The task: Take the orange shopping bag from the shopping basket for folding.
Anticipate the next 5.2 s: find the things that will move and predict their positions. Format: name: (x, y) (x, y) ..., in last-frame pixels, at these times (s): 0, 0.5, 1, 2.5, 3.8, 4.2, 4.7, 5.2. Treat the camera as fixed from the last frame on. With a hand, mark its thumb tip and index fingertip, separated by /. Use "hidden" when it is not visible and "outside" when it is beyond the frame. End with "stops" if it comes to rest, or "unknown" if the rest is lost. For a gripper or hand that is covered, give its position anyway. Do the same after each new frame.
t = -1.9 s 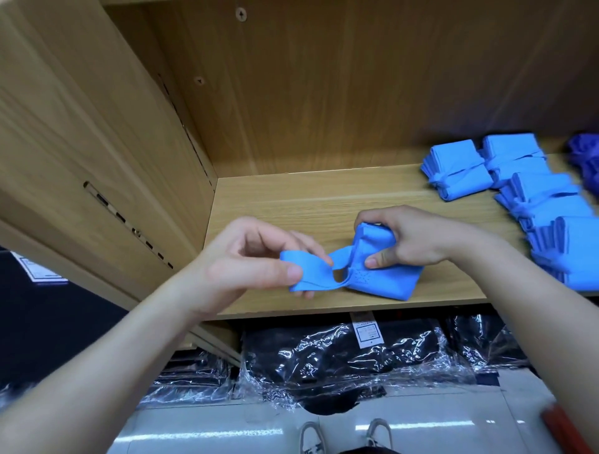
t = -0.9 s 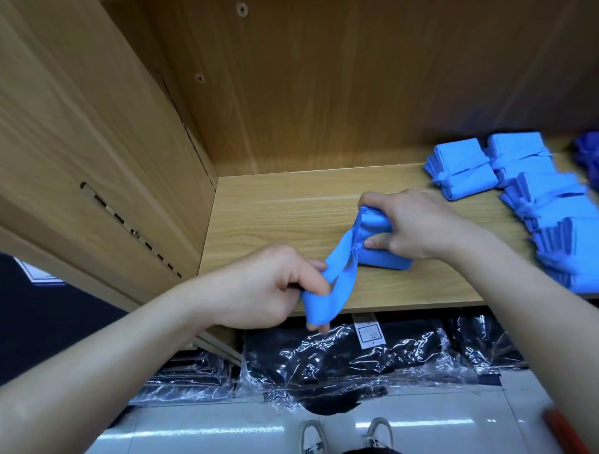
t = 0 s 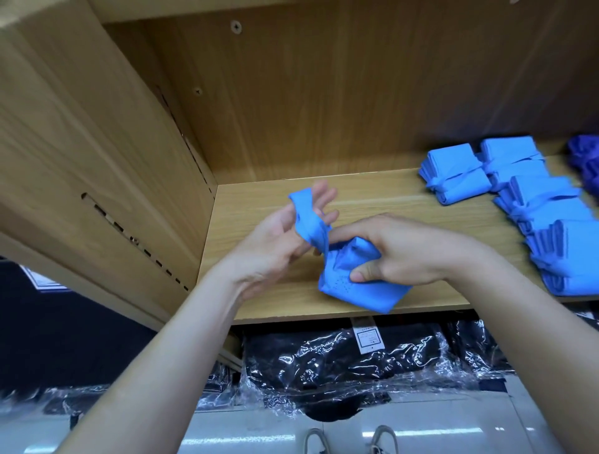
light blue folded fabric bag: (360, 276) (383, 283) (380, 287) (386, 277) (363, 226) (368, 216) (354, 236) (363, 240)
left hand: (332, 215)/(328, 189) (301, 247)/(318, 200) (308, 247)/(327, 218) (310, 229)/(300, 248) (342, 242)/(335, 239) (357, 250)/(362, 250) (351, 231)/(351, 230) (373, 256)/(349, 223)
right hand: (346, 276)/(311, 243) (363, 281)/(336, 259) (366, 279)/(346, 254) (372, 265)/(346, 234) (357, 231)/(377, 208) (362, 229)/(377, 199) (361, 222)/(360, 210) (370, 229)/(372, 214)

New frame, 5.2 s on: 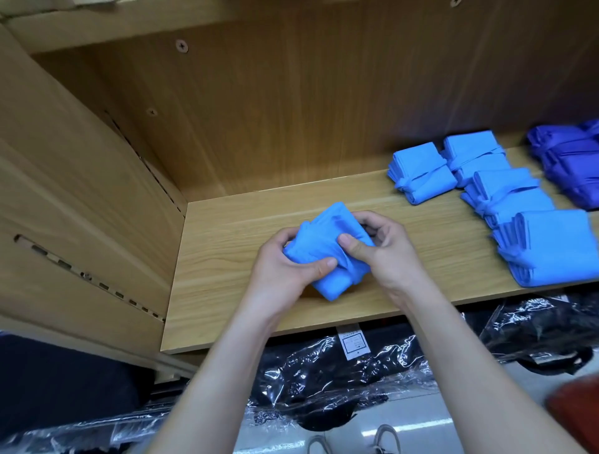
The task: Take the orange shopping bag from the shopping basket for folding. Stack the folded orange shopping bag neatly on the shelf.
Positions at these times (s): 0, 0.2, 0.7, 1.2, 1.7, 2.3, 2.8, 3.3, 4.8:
light blue folded fabric bag: (329, 251) (335, 265) (333, 261) (344, 267) (356, 276) (446, 270) (471, 215) (469, 203) (499, 207)
left hand: (340, 267)/(316, 234) (337, 274)/(334, 229) (340, 276)/(315, 218) (334, 241)/(328, 233) (348, 280)/(353, 255) (429, 316)/(447, 238) (454, 252)/(459, 192) (463, 237)/(447, 172) (551, 321)/(585, 329)
right hand: (334, 240)/(336, 224) (325, 260)/(322, 246) (343, 263)/(343, 240) (336, 255)/(330, 228) (364, 264)/(353, 246) (449, 238)/(440, 233) (513, 280)/(520, 206) (539, 268)/(536, 201) outside

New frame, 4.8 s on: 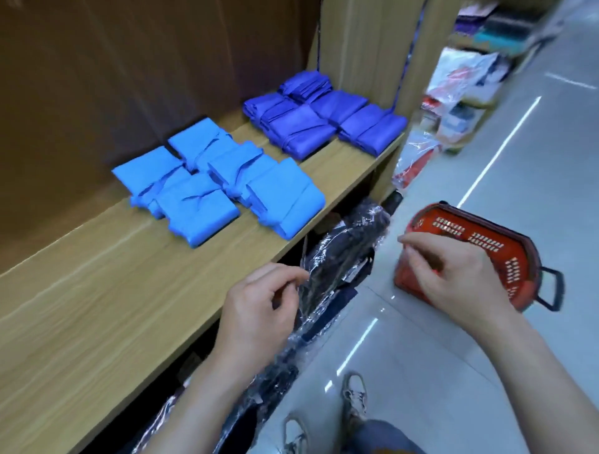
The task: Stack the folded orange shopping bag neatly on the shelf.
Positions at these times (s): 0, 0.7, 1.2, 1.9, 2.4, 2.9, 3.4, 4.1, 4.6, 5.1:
orange shopping bag with black handles: hidden (455, 272) (455, 272) (462, 265) (499, 242) (517, 206) (554, 190) (576, 160) (477, 214) (327, 380)
left hand: (288, 283)/(307, 277) (489, 267)/(497, 263) (492, 231)/(496, 235) (463, 258)/(475, 250) (494, 216)/(488, 218) (541, 137)/(545, 142) (582, 192)/(569, 172) (574, 135)/(539, 136) (447, 226)/(432, 183) outside
right hand: (409, 250)/(399, 241) outside (556, 259)/(561, 252) (477, 265)/(474, 264) (531, 246)/(546, 240) (569, 200)/(559, 218) outside outside (534, 162)/(512, 157) (387, 184)/(405, 229)

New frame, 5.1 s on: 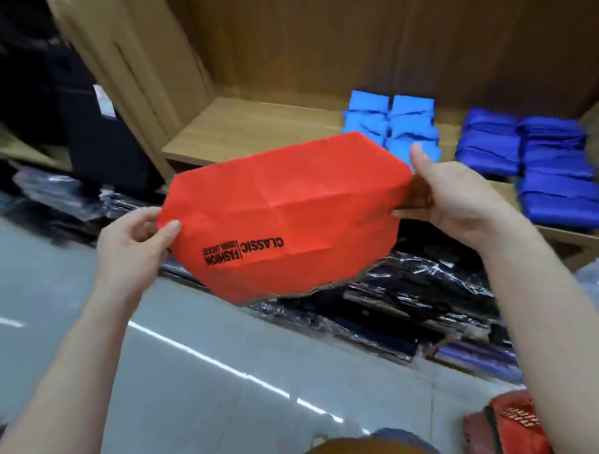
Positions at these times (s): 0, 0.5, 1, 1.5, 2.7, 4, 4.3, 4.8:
orange shopping bag with black handles: (288, 217) (185, 199) (107, 157) (208, 153) (246, 131) (247, 136) (242, 135) (249, 143)
left hand: (177, 222)/(183, 219) (140, 179)/(130, 154) (12, 141)/outside (125, 170)/(131, 140) (195, 153)/(196, 156) (190, 154)/(203, 151) (180, 156)/(188, 149) (192, 139)/(182, 130)
right hand: (405, 144)/(392, 183) (259, 160)/(256, 148) (189, 175)/(193, 181) (247, 118)/(244, 97) (278, 110)/(269, 148) (266, 174)/(275, 161) (270, 159)/(277, 166) (289, 146)/(299, 158)

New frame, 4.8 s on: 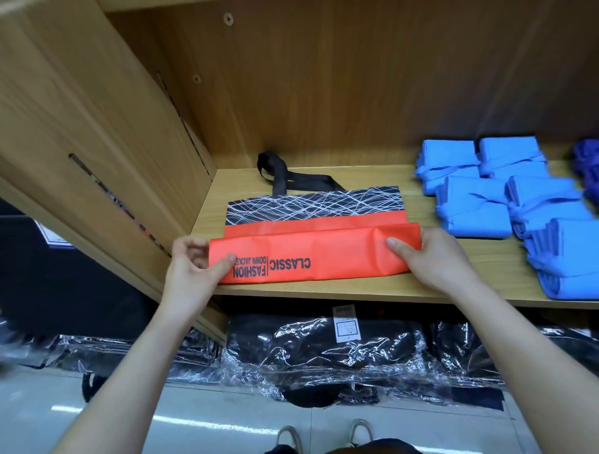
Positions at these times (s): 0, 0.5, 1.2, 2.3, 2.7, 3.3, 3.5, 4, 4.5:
orange shopping bag with black handles: (315, 239) (313, 243) (315, 245) (312, 248) (311, 249) (314, 266) (320, 262) (318, 276) (321, 227)
left hand: (232, 255)/(211, 244) (242, 247)/(237, 251) (259, 269)/(259, 253) (235, 247)/(213, 276) (257, 256)/(239, 230) (283, 284)/(290, 260) (278, 280)/(289, 262) (259, 312)/(300, 269) (315, 252)/(303, 248)
right hand: (385, 238)/(395, 248) (385, 237)/(404, 221) (369, 270)/(375, 248) (382, 234)/(405, 231) (381, 226)/(406, 226) (371, 220)/(373, 187) (319, 266)/(309, 251) (325, 275)/(316, 266) (334, 218)/(325, 235)

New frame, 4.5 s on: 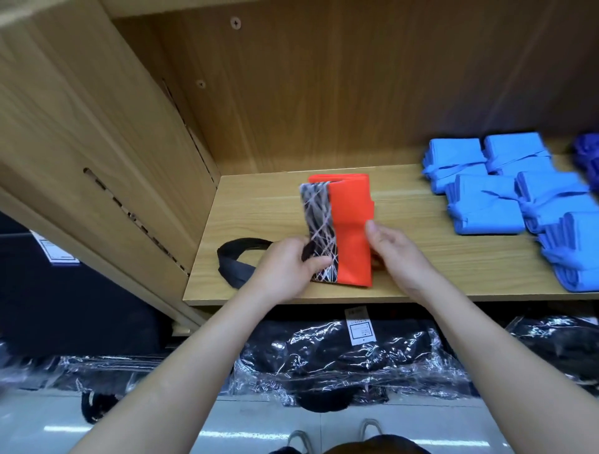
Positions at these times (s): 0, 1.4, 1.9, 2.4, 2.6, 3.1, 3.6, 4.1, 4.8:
orange shopping bag with black handles: (339, 231) (341, 248) (344, 239) (343, 244) (343, 251) (347, 256) (355, 265) (375, 250) (369, 249)
left hand: (333, 257)/(318, 252) (340, 287)/(342, 259) (348, 267)/(336, 246) (341, 247)/(320, 222) (342, 252)/(333, 230) (343, 252)/(339, 234) (355, 271)/(347, 216) (302, 344)/(294, 287) (286, 268)/(307, 261)
right hand: (356, 222)/(343, 238) (339, 234)/(344, 204) (341, 220)/(358, 224) (341, 204)/(342, 229) (354, 213)/(353, 230) (346, 220)/(336, 225) (352, 266)/(349, 241) (373, 249)/(375, 238) (362, 250)/(357, 237)

